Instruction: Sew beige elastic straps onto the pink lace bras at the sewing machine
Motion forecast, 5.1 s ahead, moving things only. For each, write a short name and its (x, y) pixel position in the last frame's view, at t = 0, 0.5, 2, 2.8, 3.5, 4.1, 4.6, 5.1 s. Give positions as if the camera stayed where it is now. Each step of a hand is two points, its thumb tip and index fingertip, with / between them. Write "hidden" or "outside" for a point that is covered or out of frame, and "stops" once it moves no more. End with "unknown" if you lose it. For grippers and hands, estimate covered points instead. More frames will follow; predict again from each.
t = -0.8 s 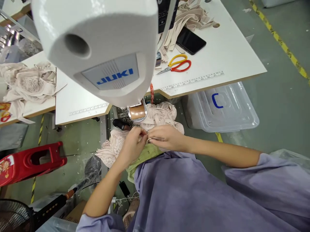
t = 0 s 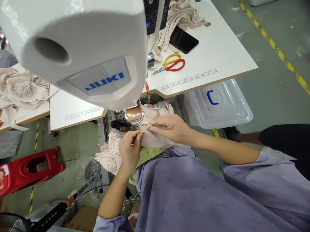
pink lace bra with beige straps: (155, 132) (156, 132) (147, 126) (151, 121) (152, 116) (151, 117) (147, 119) (133, 149)
left hand: (140, 134)/(142, 134) (147, 136)/(148, 136) (127, 125)/(133, 116) (130, 122)/(133, 113) (129, 118)/(133, 115) (128, 118)/(130, 114) (128, 121)/(129, 124) (119, 140)/(123, 143)
right hand: (149, 128)/(150, 132) (152, 133)/(153, 138) (136, 112)/(134, 110) (142, 107)/(135, 104) (141, 101)/(132, 102) (139, 103)/(135, 104) (144, 113)/(145, 111) (124, 136)/(122, 134)

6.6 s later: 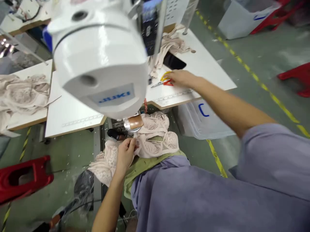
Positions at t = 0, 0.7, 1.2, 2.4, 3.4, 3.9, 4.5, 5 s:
pink lace bra with beige straps: (155, 144) (143, 145) (141, 145) (143, 143) (152, 144) (148, 129) (147, 126) (148, 125)
red and yellow scissors: (165, 81) (151, 144) (153, 148) (154, 143) (169, 77) stops
left hand: (135, 139)/(137, 145) (133, 141)/(137, 140) (130, 139)/(132, 146) (130, 138)/(133, 142) (149, 139)/(148, 148) (133, 130)/(134, 125) (130, 126)/(133, 121) (130, 128)/(131, 124)
right hand: (166, 80)/(169, 80) (152, 149)/(147, 140) (155, 153)/(151, 143) (155, 145)/(151, 139) (153, 136)/(147, 137) (135, 108)/(136, 107) (131, 105)/(132, 105) (133, 106)/(132, 104)

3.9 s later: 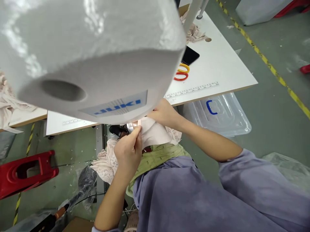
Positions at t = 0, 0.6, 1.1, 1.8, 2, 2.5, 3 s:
pink lace bra with beige straps: (155, 133) (154, 130) (155, 129) (155, 129) (156, 128) (156, 129) (156, 141)
left hand: (138, 135)/(139, 128) (135, 130)/(137, 124) (134, 132)/(136, 127) (137, 131)/(138, 126) (138, 131)/(139, 126) (136, 132)/(139, 127) (129, 151)/(129, 147)
right hand: (141, 109)/(142, 108) (136, 106)/(136, 105) (137, 106)/(137, 105) (143, 105)/(141, 106) (144, 105)/(142, 105) (147, 104)/(147, 105) (168, 122)/(167, 118)

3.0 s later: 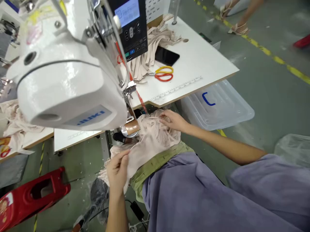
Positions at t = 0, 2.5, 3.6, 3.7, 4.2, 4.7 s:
pink lace bra with beige straps: (149, 142) (162, 144) (139, 149) (139, 149) (138, 147) (138, 145)
left hand: (124, 155)/(125, 151) (152, 153)/(150, 155) (128, 139)/(132, 134) (128, 139)/(132, 133) (127, 133)/(130, 129) (127, 132)/(130, 129)
right hand: (158, 123)/(157, 119) (151, 155)/(148, 154) (126, 114)/(127, 114) (126, 114)/(127, 114) (123, 114)/(127, 112) (124, 114)/(125, 114)

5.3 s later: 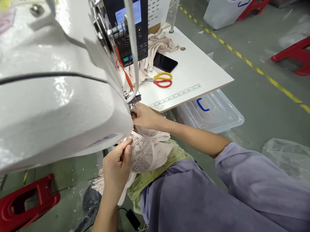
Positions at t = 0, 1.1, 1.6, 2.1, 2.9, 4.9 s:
pink lace bra with beige straps: (148, 150) (144, 146) (143, 144) (145, 141) (142, 144) (138, 163)
left hand: (128, 147)/(131, 142) (127, 153)/(122, 143) (144, 149)/(131, 136) (142, 147)/(133, 134) (133, 146)/(117, 139) (67, 173)/(73, 176)
right hand: (127, 120)/(127, 118) (128, 120)/(128, 119) (129, 121)/(129, 121) (128, 119)/(126, 119) (139, 134)/(140, 128) (161, 144)/(159, 143)

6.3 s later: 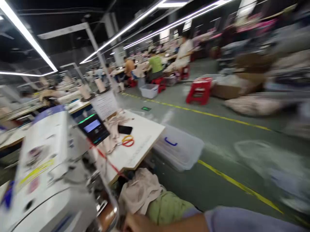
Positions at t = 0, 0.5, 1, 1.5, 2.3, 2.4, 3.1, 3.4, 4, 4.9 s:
pink lace bra with beige straps: (140, 197) (146, 190) (125, 212) outside outside outside (124, 229) (124, 225) outside (105, 230)
right hand: outside outside/(147, 224) (137, 209)/(134, 212) outside outside (134, 231)/outside (134, 226)/(132, 223) (132, 224)/(135, 228) (123, 222)/(124, 224) (110, 211)/(108, 212)

